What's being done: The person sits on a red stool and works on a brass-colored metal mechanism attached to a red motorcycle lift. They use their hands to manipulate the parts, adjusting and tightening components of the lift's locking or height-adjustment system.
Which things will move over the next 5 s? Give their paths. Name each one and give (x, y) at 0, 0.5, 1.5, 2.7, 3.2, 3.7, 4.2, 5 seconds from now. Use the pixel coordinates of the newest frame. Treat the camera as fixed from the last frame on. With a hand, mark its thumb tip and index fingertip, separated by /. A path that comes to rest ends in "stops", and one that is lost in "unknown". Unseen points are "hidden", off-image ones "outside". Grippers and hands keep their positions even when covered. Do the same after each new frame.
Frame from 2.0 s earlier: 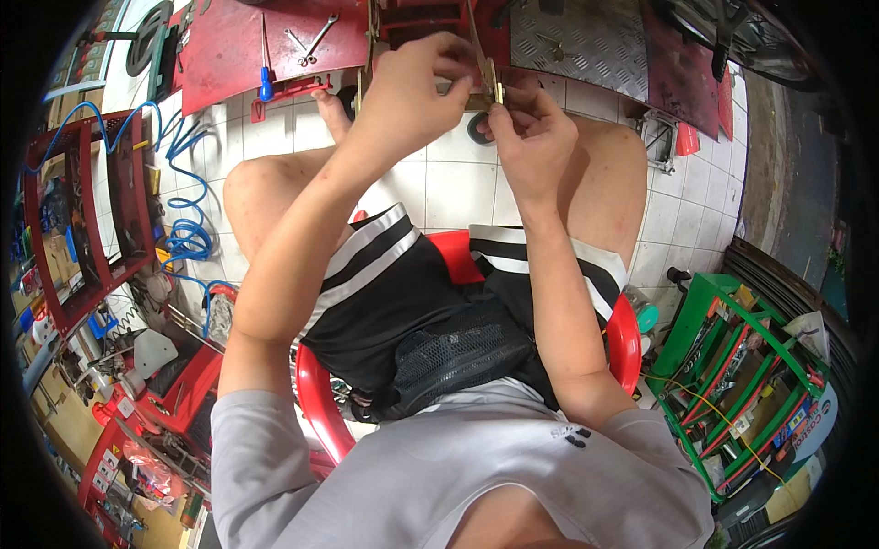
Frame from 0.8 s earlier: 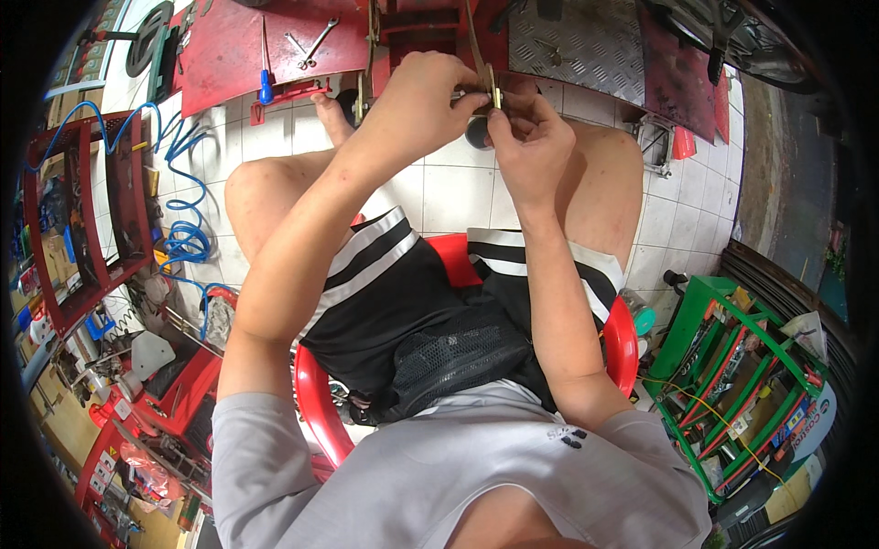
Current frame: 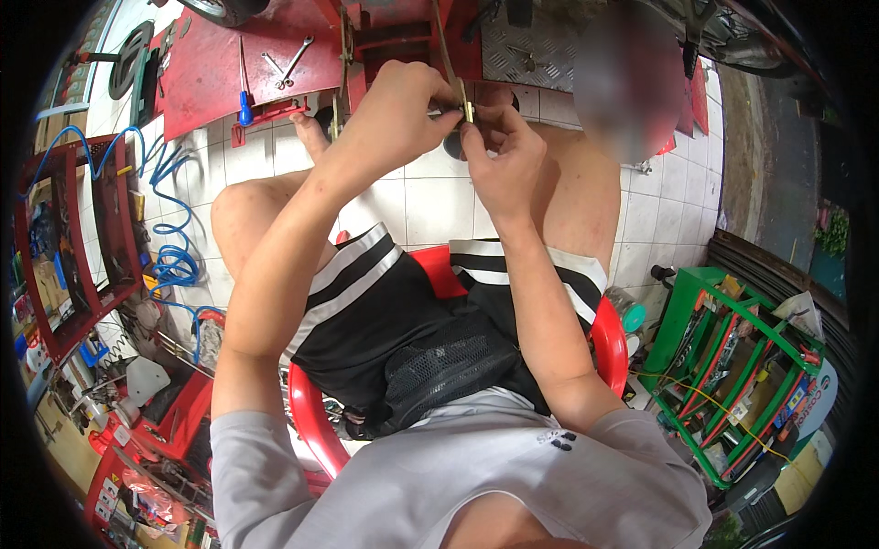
brass pivoting bracket: (467, 110) (404, 125) (404, 125) (417, 129) (388, 128) (396, 131) stops
small silver nut: hidden hidden hidden (427, 116) (405, 121) (411, 121) stops
left hand: (453, 114)/(456, 101) (522, 218)/(514, 200) (464, 246)/(468, 233) (468, 178)/(470, 174) (430, 142)/(439, 143) (415, 134)/(423, 128) stops
right hand: (466, 125)/(471, 116) (547, 106)/(540, 100) (502, 45)/(506, 36) (437, 117)/(424, 111) (418, 117)/(399, 112) (426, 117)/(403, 108) (420, 116)/(406, 105) (421, 110)/(410, 105)

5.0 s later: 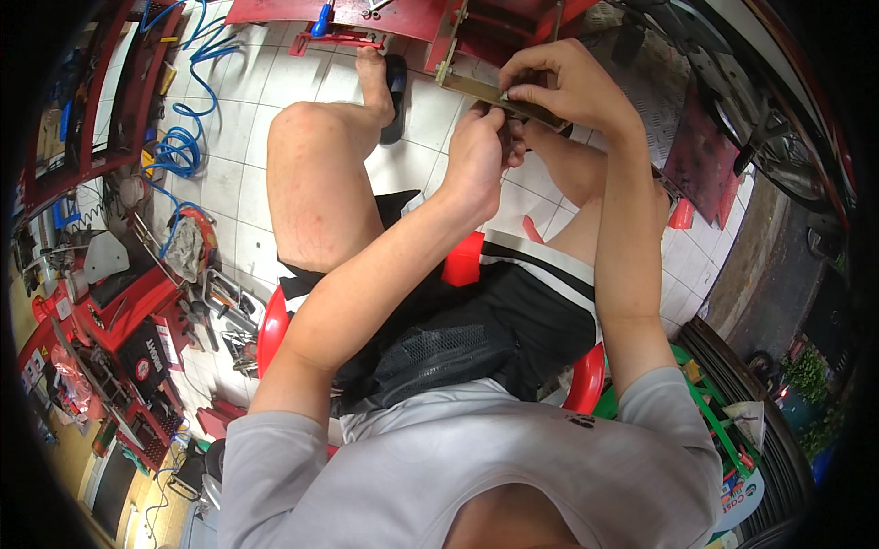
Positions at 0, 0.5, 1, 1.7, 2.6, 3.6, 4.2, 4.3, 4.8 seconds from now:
brass pivoting bracket: (497, 99) (498, 98) (496, 98) (499, 98) (501, 97) (497, 97) (464, 95) (458, 94) (485, 106)
left hand: (497, 108)/(512, 108) (497, 108)/(512, 108) (498, 109)/(513, 107) (499, 108)/(514, 106) (500, 106)/(514, 107) (498, 105)/(512, 107) (489, 111)/(497, 106) (483, 111)/(491, 104) (495, 116)/(497, 99)
right hand: (516, 92)/(507, 83) (517, 99)/(505, 85) (517, 96)/(507, 84) (514, 97)/(499, 84) (503, 72)/(511, 77) (511, 94)/(504, 86) (503, 102)/(495, 92) (501, 106)/(492, 94) (641, 84)/(641, 93)

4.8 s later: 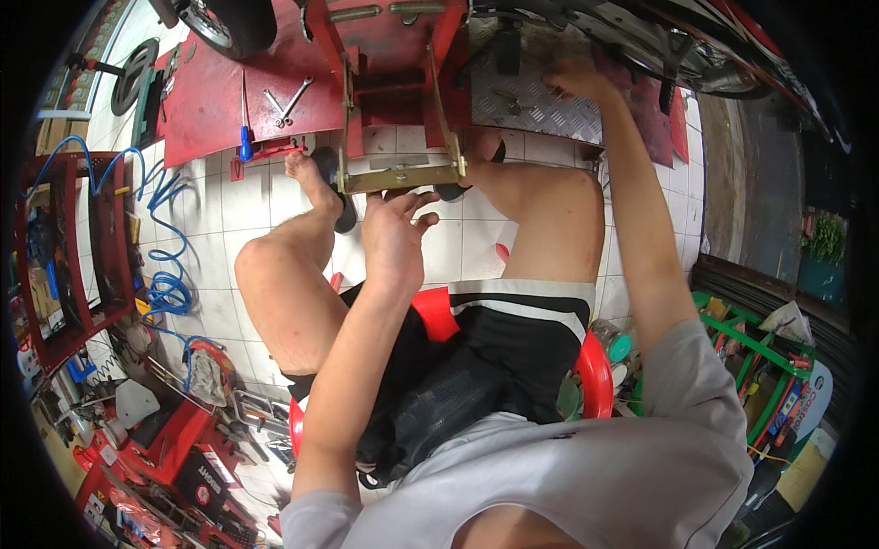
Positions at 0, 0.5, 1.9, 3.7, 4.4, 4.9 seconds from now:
brass pivoting bracket: (401, 178) (407, 186) (340, 164) (419, 171) (429, 166) (440, 167)
long bolt with round brass knob: (510, 103) (508, 107) (506, 157) (490, 184) (495, 207) (511, 209)
left hand: (407, 190)/(405, 172) (423, 180)/(396, 153) (431, 169)/(417, 129) (420, 190)/(415, 166) (425, 198)/(424, 142) (412, 189)/(421, 162)
right hand: (541, 77)/(547, 85) (519, 115)/(513, 101) (489, 157)/(483, 144) (486, 173)/(478, 160) (505, 216)/(488, 181) (516, 196)/(506, 173)

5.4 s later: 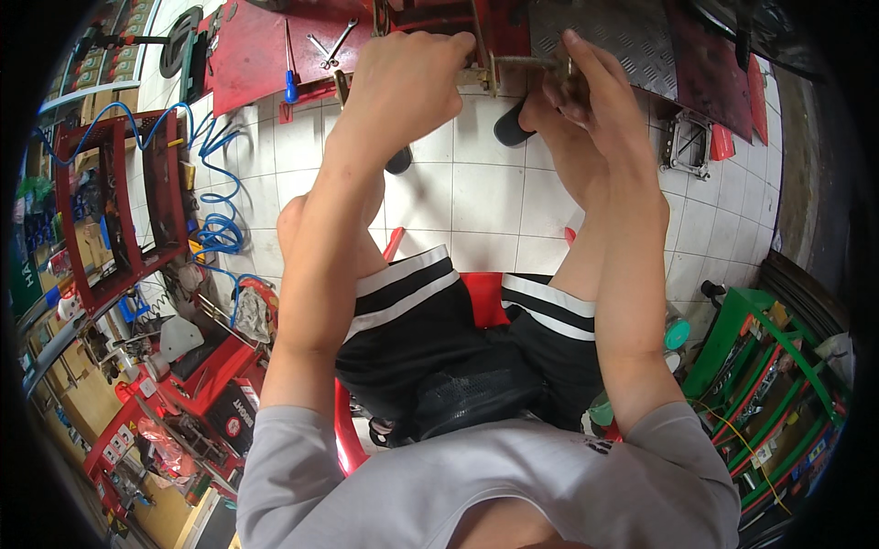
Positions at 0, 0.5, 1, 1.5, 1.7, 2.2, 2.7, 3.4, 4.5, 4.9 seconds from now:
brass pivoting bracket: (471, 81) (484, 72) (389, 90) (384, 90) (382, 91) (383, 91) (379, 90) (382, 95) (378, 92) (365, 93)
left hand: (439, 73)/(452, 59) (469, 68)/(479, 35) (513, 61)/(510, 40) (509, 58)/(507, 38) (509, 59)/(505, 41) (513, 61)/(505, 44) (514, 75)/(496, 37) (512, 80)/(486, 38) (513, 71)/(497, 28) (482, 65)/(480, 34)
right hand: (568, 36)/(558, 63) (559, 31)/(550, 51) (558, 25)/(550, 48) (556, 41)/(554, 66) (556, 45)/(548, 63) (557, 62)/(545, 45) (564, 47)/(549, 49) (572, 47)/(555, 56) (560, 49)/(552, 53) (564, 43)/(552, 52)

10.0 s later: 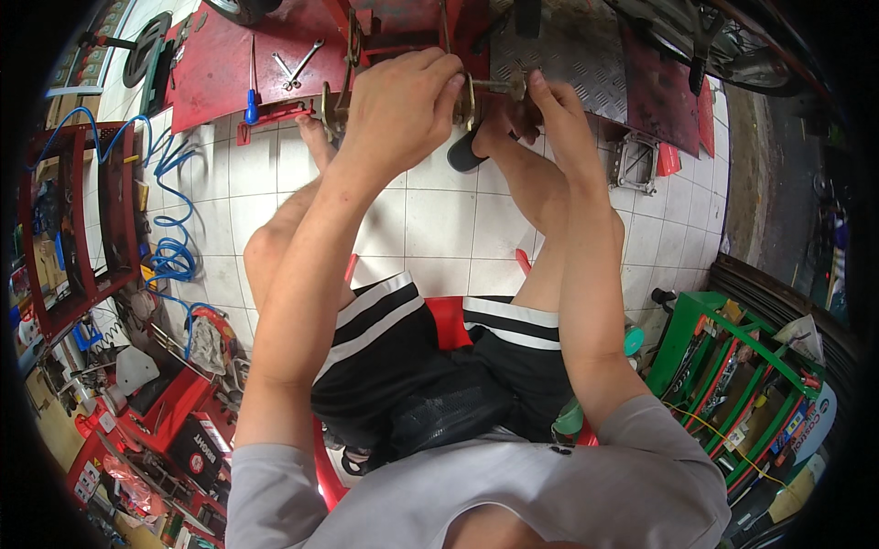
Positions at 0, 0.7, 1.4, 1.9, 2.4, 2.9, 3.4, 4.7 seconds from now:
brass pivoting bracket: (339, 114) (338, 114) (348, 117) (358, 118) (352, 118) (443, 112) (445, 110) (426, 110)
long bolt with round brass knob: (501, 85) (499, 85) (501, 87) (492, 85) stops
left hand: (453, 80)/(454, 71) (452, 81)/(453, 73) (481, 97)/(477, 64) (483, 89)/(485, 72) (481, 106)/(474, 52) (441, 95)/(441, 64) (441, 88)/(442, 70) (434, 118)/(430, 74)
right hand: (515, 85)/(509, 82) (527, 70)/(507, 79) (536, 59)/(506, 95) (538, 64)/(517, 83) (501, 77)/(494, 85) (505, 78)/(498, 92) (514, 76)/(501, 83) (505, 80)/(495, 83)

